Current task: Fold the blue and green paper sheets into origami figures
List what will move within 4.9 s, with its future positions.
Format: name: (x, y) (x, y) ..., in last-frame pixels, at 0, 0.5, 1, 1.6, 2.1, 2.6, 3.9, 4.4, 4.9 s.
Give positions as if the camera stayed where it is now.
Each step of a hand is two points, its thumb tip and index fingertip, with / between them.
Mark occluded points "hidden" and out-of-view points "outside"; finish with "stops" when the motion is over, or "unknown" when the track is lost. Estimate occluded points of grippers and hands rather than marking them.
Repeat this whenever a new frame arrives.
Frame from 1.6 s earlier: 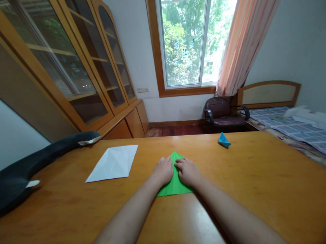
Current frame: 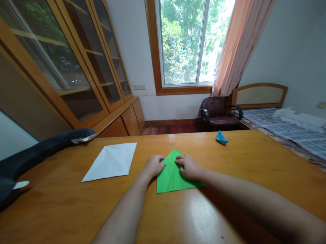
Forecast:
green paper sheet: (177, 174) (179, 172) (179, 172) (179, 170) (179, 172) (179, 173) (179, 171) (179, 170) (177, 164)
left hand: (165, 164)/(166, 162) (163, 165)/(165, 165) (163, 164)/(165, 163) (163, 162)/(164, 163) (167, 164)/(167, 164) (170, 164)/(172, 165) (172, 174)/(177, 162) (174, 171)/(178, 163) (176, 165)/(176, 157)
right hand: (181, 167)/(174, 162) (187, 162)/(183, 163) (189, 163)/(186, 151) (190, 162)/(186, 160) (190, 163)/(187, 164) (189, 163)/(184, 163) (186, 165)/(180, 164) (186, 165)/(181, 163) (181, 162)/(176, 159)

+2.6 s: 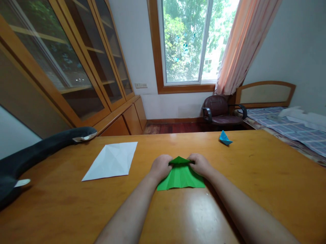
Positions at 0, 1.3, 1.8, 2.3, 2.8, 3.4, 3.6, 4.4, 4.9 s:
green paper sheet: (180, 174) (181, 172) (180, 170) (179, 165) (179, 163) (179, 163) (178, 163) (179, 164) (181, 167)
left hand: (171, 165)/(173, 165) (173, 175)/(178, 163) (175, 172)/(179, 163) (177, 166)/(178, 157) (178, 165)/(177, 156) (177, 165)/(172, 154) (175, 165)/(166, 154) (179, 165)/(178, 160) (182, 169)/(183, 161)
right hand: (191, 164)/(185, 164) (187, 165)/(181, 164) (187, 165)/(182, 164) (182, 163)/(178, 159) (179, 165)/(178, 156) (184, 162)/(186, 153) (184, 163)/(186, 153) (185, 162)/(185, 162) (184, 164)/(181, 164)

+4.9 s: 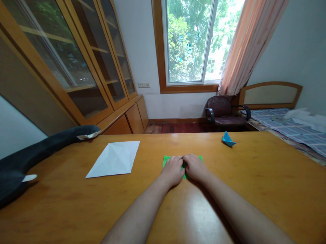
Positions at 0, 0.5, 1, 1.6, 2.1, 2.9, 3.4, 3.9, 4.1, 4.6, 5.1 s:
left hand: (184, 169)/(185, 161) (179, 166)/(177, 161) (169, 164)/(167, 164) (178, 171)/(184, 165) (174, 165)/(175, 162) (172, 157)/(168, 161) (172, 158)/(169, 161) (176, 160)/(174, 161) (180, 163)/(180, 164) (184, 166)/(183, 158) (184, 166)/(182, 158)
right hand: (187, 164)/(183, 164) (193, 163)/(192, 164) (200, 162)/(199, 164) (188, 169)/(181, 166) (194, 167)/(187, 164) (192, 157)/(190, 157) (192, 157)/(191, 157) (185, 162)/(183, 163) stops

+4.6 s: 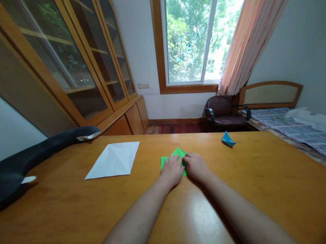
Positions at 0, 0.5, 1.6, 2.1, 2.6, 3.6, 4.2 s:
green paper sheet: (180, 164) (180, 164) (180, 163) (177, 166) (173, 168) stops
left hand: (184, 167)/(182, 159) (184, 167)/(182, 159) (174, 170)/(169, 167) (174, 160)/(174, 160) (182, 166)/(181, 160) stops
right hand: (186, 164)/(183, 163) (185, 164)/(181, 161) (193, 162)/(190, 163) (190, 163)/(187, 164) (183, 166)/(182, 166) (188, 163)/(186, 160) (185, 166)/(182, 167)

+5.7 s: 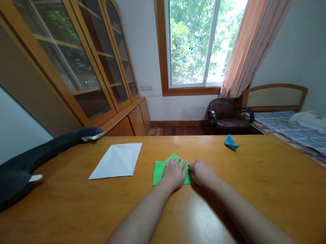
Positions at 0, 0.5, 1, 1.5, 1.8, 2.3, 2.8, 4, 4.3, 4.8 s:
green paper sheet: (176, 171) (176, 171) (177, 171) (177, 172) (177, 173) (177, 172) (179, 171) (179, 173) (185, 174) (187, 172)
left hand: (185, 170)/(186, 162) (185, 170)/(186, 162) (186, 171)/(188, 164) (187, 171)/(188, 164) (188, 172)/(186, 164) (188, 172)/(187, 164) (177, 166)/(182, 163) (166, 165)/(168, 158) (175, 165)/(179, 158) (173, 159)/(171, 159)
right hand: (193, 171)/(192, 174) (201, 172)/(199, 174) (193, 167)/(192, 170) (191, 165)/(192, 168) (190, 166)/(191, 168) (191, 166)/(190, 171) (192, 166)/(192, 170) (187, 169)/(182, 166) (182, 170)/(177, 167) (183, 170)/(179, 167)

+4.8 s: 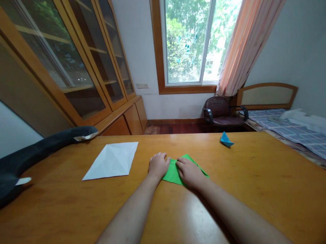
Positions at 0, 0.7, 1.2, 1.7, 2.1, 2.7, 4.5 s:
left hand: (170, 158)/(167, 157) (173, 164)/(174, 163) (174, 165)/(173, 169) (175, 169)/(174, 170) (175, 172)/(172, 172) (172, 165)/(171, 168) (172, 168)/(170, 170)
right hand: (179, 168)/(175, 165) (179, 170)/(175, 163) (179, 170)/(175, 164) (178, 169)/(174, 161) (178, 170)/(174, 161) (179, 170)/(174, 161) (196, 162)/(194, 162)

